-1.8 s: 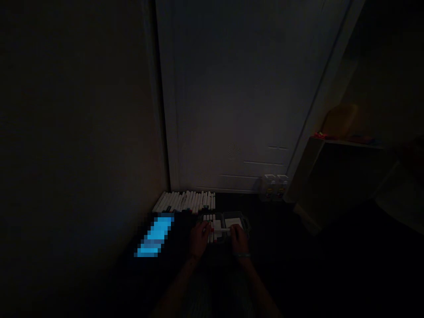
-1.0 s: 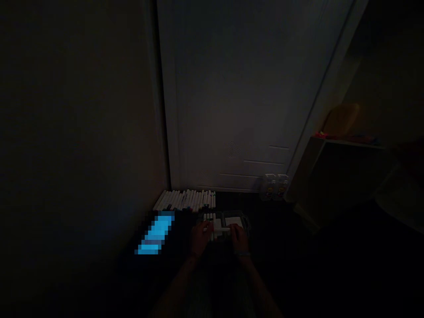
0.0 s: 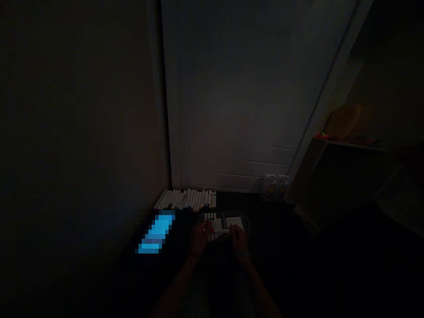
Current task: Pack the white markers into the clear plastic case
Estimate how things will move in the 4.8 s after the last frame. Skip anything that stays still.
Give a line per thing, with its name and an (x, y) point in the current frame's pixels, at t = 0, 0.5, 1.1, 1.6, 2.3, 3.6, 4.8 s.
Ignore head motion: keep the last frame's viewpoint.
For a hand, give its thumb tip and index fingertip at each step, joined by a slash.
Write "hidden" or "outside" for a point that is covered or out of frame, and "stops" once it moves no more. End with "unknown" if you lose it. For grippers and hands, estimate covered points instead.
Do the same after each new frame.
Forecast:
white marker: (219, 231) (219, 227) (221, 225) (228, 220) (224, 223) (222, 227) (222, 228)
left hand: (211, 224)/(213, 228) (211, 223)/(213, 227) (207, 223)/(208, 219) (219, 232)/(218, 220) (217, 227)/(212, 221) (214, 226)/(216, 227) (213, 226)/(215, 227)
right hand: (232, 227)/(230, 233) (232, 228)/(229, 227) (233, 227)/(229, 225) (238, 226)/(235, 222) (236, 226)/(232, 223) stops

